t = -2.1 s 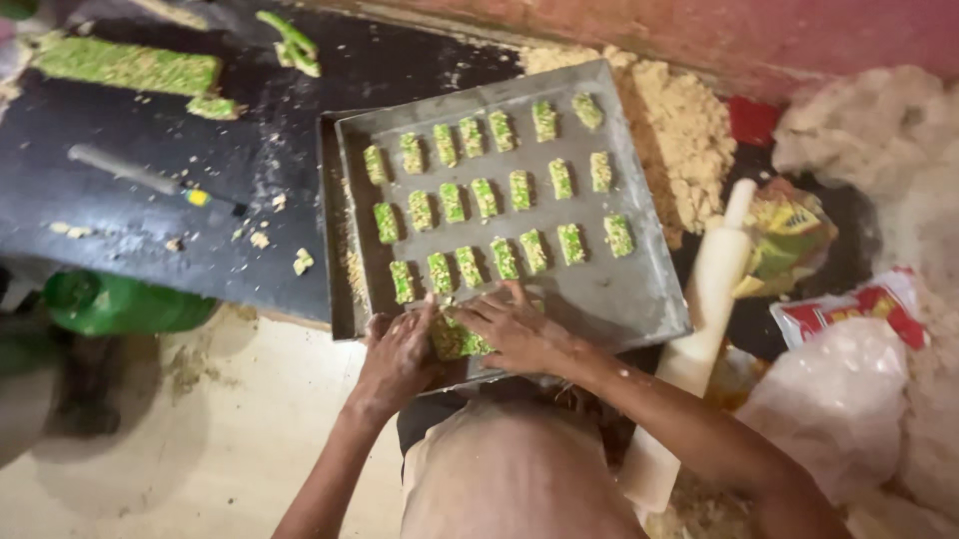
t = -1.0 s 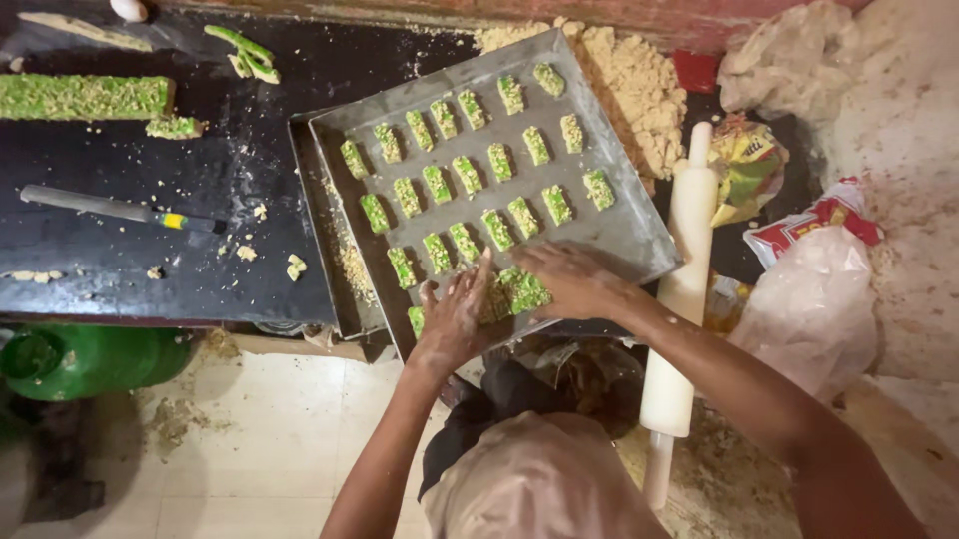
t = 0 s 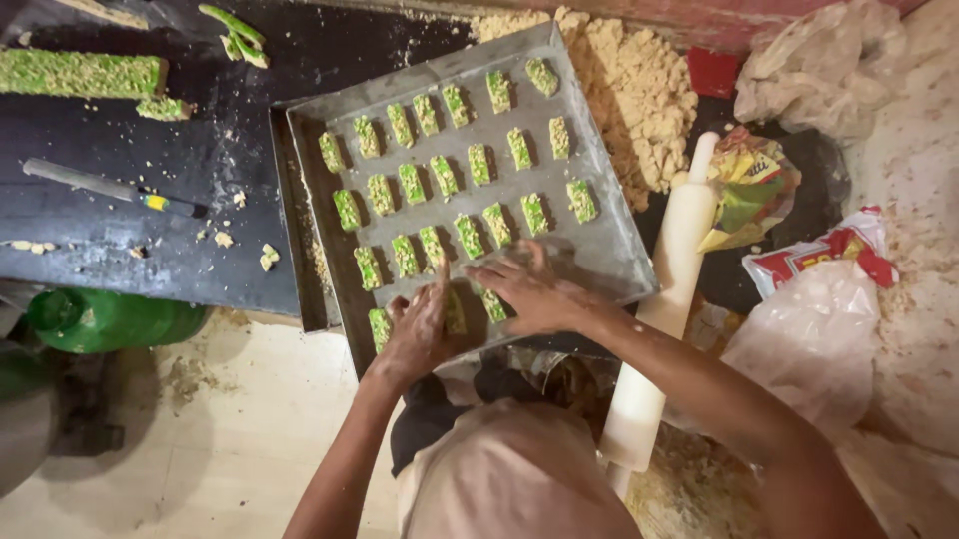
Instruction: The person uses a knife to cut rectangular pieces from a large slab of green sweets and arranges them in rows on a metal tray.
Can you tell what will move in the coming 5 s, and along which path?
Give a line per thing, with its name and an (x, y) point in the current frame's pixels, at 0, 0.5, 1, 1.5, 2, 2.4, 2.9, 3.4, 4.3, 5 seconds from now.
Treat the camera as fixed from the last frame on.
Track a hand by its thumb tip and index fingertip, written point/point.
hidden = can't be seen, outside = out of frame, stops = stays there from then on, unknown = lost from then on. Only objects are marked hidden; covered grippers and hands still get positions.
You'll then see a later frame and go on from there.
metal tray with rows of green sweets: (472, 202) (472, 202) (472, 202) (472, 202) (472, 202) (472, 202) (472, 202) (472, 202) (475, 214) (490, 189)
green rectangular sweet piece: (451, 305) (453, 308) (453, 308) (453, 308) (453, 308) (453, 308) (453, 308) (453, 308) (453, 308) (466, 291)
green rectangular sweet piece: (454, 311) (467, 307) (481, 302) (494, 297) (494, 297) (494, 297) (494, 297) (494, 297) (494, 297) (502, 277)
green rectangular sweet piece: (491, 302) (536, 280) (534, 282) (532, 284) (530, 286) (530, 286) (530, 286) (530, 286) (530, 286) (530, 268)
green rectangular sweet piece: (539, 282) (550, 281) (564, 274) (566, 275) (568, 275) (568, 275) (568, 275) (568, 275) (568, 275) (570, 255)
green rectangular sweet piece: hidden (565, 280) (581, 273) (613, 266) (609, 264) (606, 262) (606, 262) (606, 262) (606, 262) (605, 236)
left hand: (476, 352)/(439, 253) (548, 314)/(524, 228) (571, 312)/(554, 222) (583, 304)/(571, 210) (388, 294)/(349, 239) (373, 300)/(337, 218) (361, 296)/(326, 210) (381, 358)/(375, 287) (353, 321)/(308, 290) (363, 271)/(343, 259)
right hand: (501, 336)/(466, 264) (562, 307)/(536, 241) (581, 302)/(560, 229) (627, 291)/(591, 220) (571, 302)/(546, 259) (424, 295)/(398, 249) (397, 281)/(380, 238) (419, 357)/(390, 302) (546, 85)/(552, 50) (578, 114)/(604, 108)

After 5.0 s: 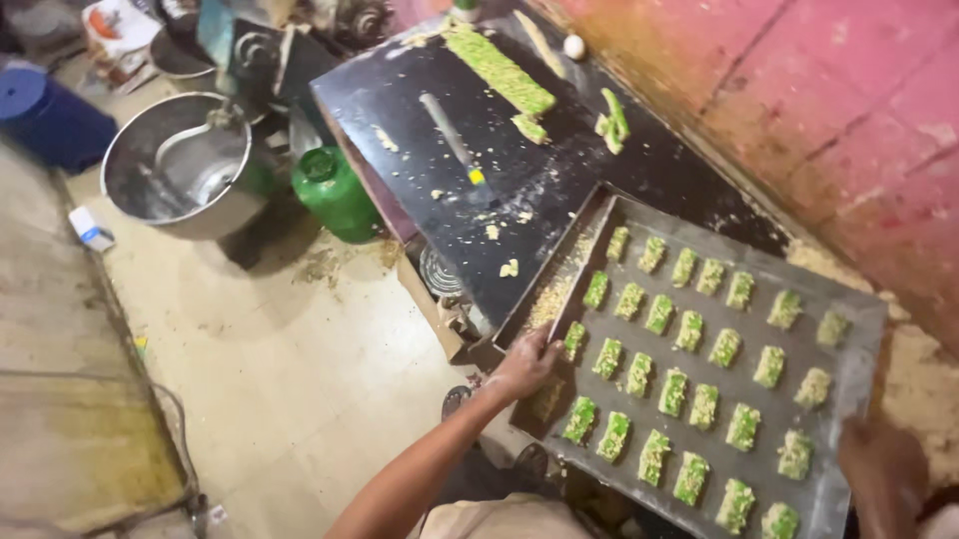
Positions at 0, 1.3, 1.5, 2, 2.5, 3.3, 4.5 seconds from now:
metal tray with rows of green sweets: (701, 382) (286, 90) (219, 4) outside outside outside outside
green rectangular sweet piece: (545, 401) (157, 189) (100, 125) outside outside outside hidden
green rectangular sweet piece: (580, 419) (199, 192) (148, 127) outside outside outside hidden
green rectangular sweet piece: (614, 436) (245, 195) (197, 128) outside outside outside hidden
green rectangular sweet piece: (653, 457) (290, 190) (242, 118) outside outside outside hidden
green rectangular sweet piece: (691, 478) (312, 175) (265, 97) outside outside outside hidden
green rectangular sweet piece: (734, 505) (355, 173) (305, 89) outside outside outside hidden
green rectangular sweet piece: (779, 523) (401, 174) (346, 84) outside outside outside hidden
left hand: (560, 345)/(550, 322) (119, 107)/(129, 94) (47, 40)/(52, 24) outside outside outside outside
right hand: (846, 408)/(872, 423) (448, 81)/(451, 62) outside outside outside outside outside

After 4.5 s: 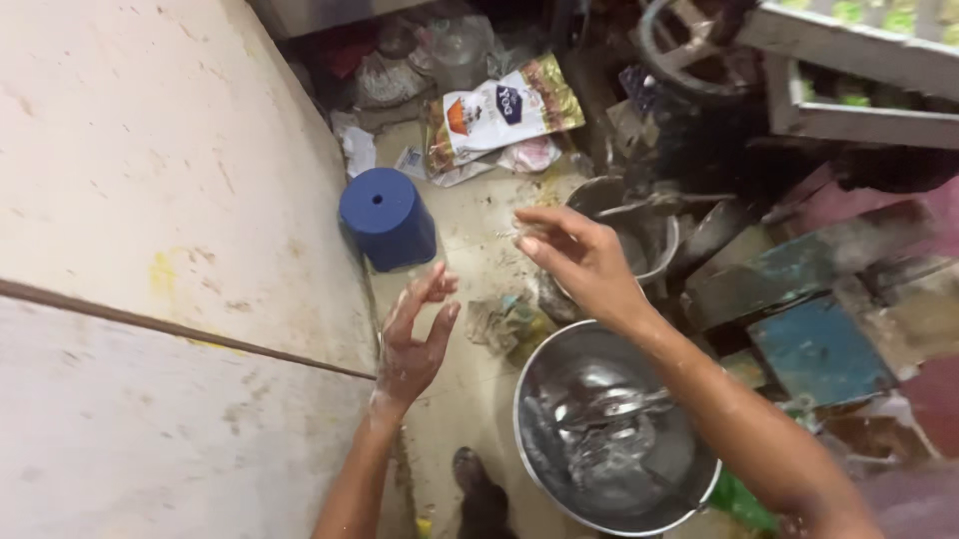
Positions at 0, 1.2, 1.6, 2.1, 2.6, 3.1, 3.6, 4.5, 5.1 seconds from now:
stained square metal tray: hidden hidden outside outside outside (631, 186) (545, 370) (457, 519) outside
left hand: (452, 306)/(440, 266) outside outside outside outside (618, 131)/(647, 133) (570, 268)/(578, 279) (507, 354)/(535, 362) outside
right hand: (527, 255)/(520, 220) outside outside outside outside (586, 311)/(594, 321) (448, 414)/(438, 422) outside outside

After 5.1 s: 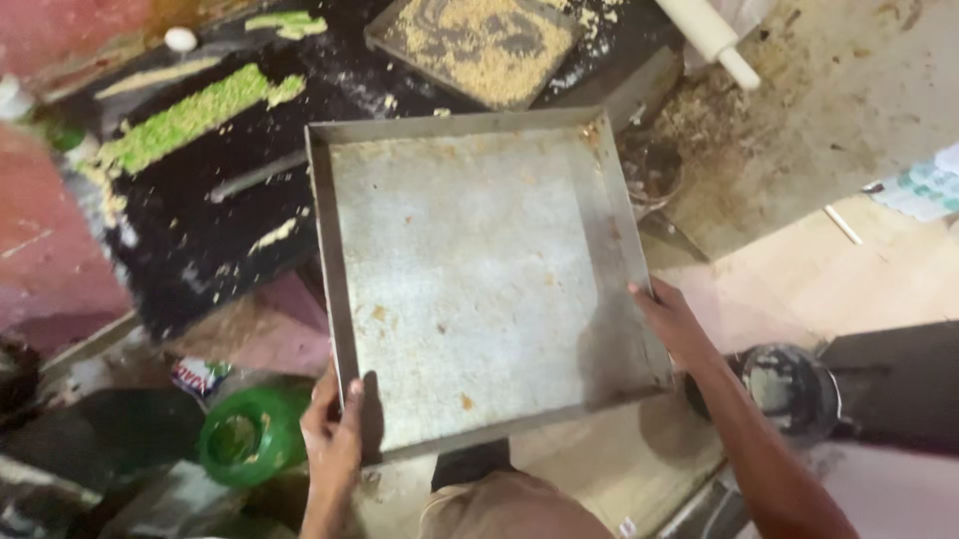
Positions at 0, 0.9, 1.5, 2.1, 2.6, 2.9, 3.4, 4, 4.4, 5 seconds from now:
stained square metal tray: (487, 284) outside stops
long knife with yellow band: (277, 171) (277, 171) (277, 171) (277, 171) (277, 171) (277, 171) (277, 171) (394, 185) (373, 125) (283, 123)
small green sweet offcut: (285, 90) (285, 90) (357, 96) (376, 83) (362, 74) (356, 70) (373, 85) hidden hidden hidden
left hand: (358, 384)/(346, 358) outside (387, 189)/(362, 178) (324, 194)/(291, 180) (323, 193)/(286, 184) (326, 168)/(288, 160) (352, 151)/(312, 138) (315, 132)/(275, 152) (308, 169)/(278, 184) (258, 127)/(241, 130)
right hand: (634, 287)/(630, 292) outside (356, 28)/outside (355, 25)/outside (337, 21)/outside outside outside (412, 83)/(374, 76) (398, 24)/(363, 20) (300, 3)/(257, 13)

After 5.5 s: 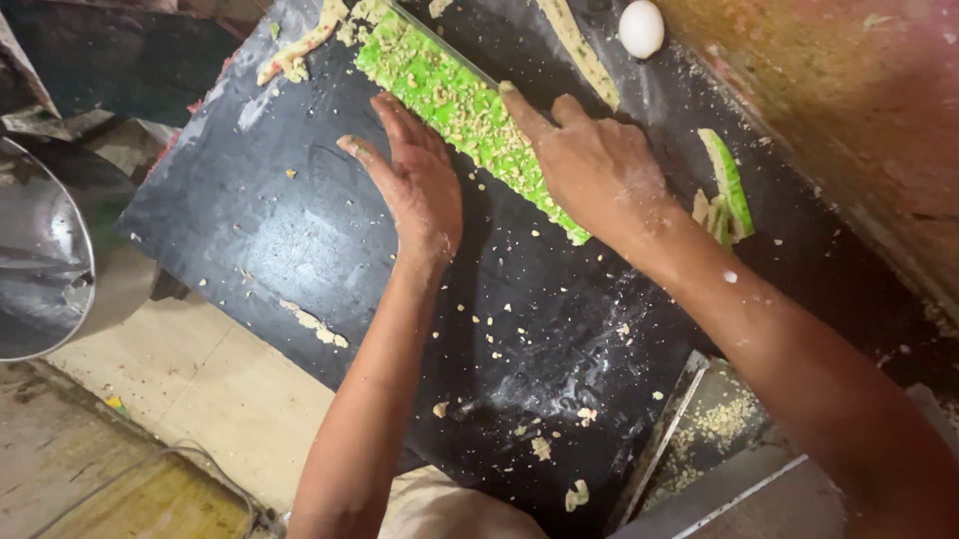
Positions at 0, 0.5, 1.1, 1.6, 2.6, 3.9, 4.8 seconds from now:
long knife with yellow band: (472, 69) (497, 80) (564, 145) (600, 181) (600, 178) (408, 129) (501, 207)
thin dough trimming strip: hidden hidden (545, 104) (545, 104) (531, 105) (601, 88) (601, 88)
left hand: (347, 145)/(380, 89) (623, 283)/(521, 213) (616, 225)/(508, 185) (618, 211)/(502, 182) (611, 213)/(509, 178) (553, 255)/(485, 169) (556, 247)/(473, 181)
right hand: (559, 149)/(513, 85) (595, 166)/(541, 104) (632, 224)/(594, 157) (683, 269)/(639, 206) (673, 272)/(646, 222) (492, 199)/(452, 135) (586, 276)/(544, 222)

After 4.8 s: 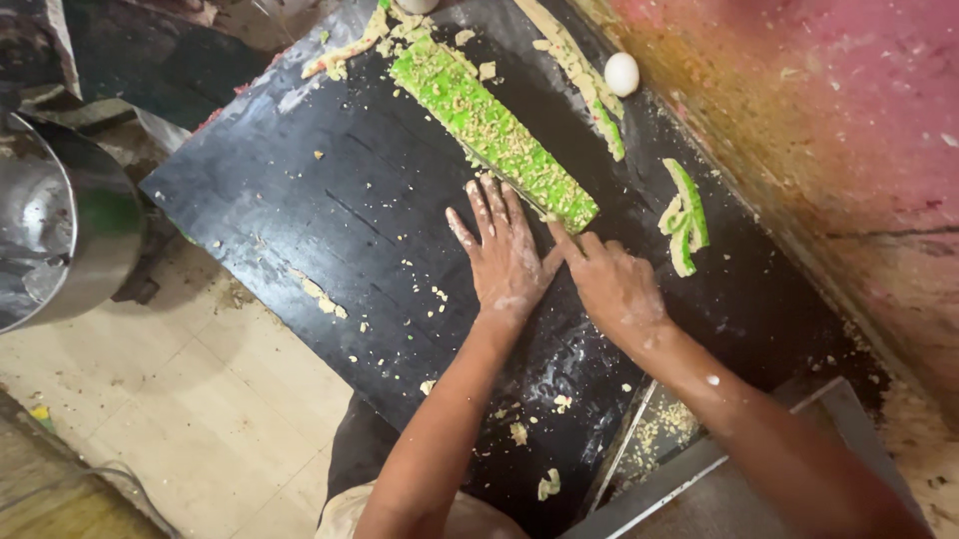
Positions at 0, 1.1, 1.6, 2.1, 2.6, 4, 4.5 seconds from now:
long knife with yellow band: (527, 204) (695, 312) (653, 288) (616, 249) (606, 255) outside outside
green nut-topped slab section: (550, 186) (550, 186) (550, 186) (558, 195) (554, 206) outside outside
left hand: (566, 249)/(501, 187) (503, 290)/(486, 245) (513, 292)/(488, 245) (535, 280)/(504, 230) (530, 299)/(486, 245) (635, 503)/(656, 426) outside
right hand: (592, 273)/(560, 222) (719, 340)/(705, 300) (680, 310)/(674, 291) (644, 278)/(640, 261) (617, 262)/(616, 246) outside outside

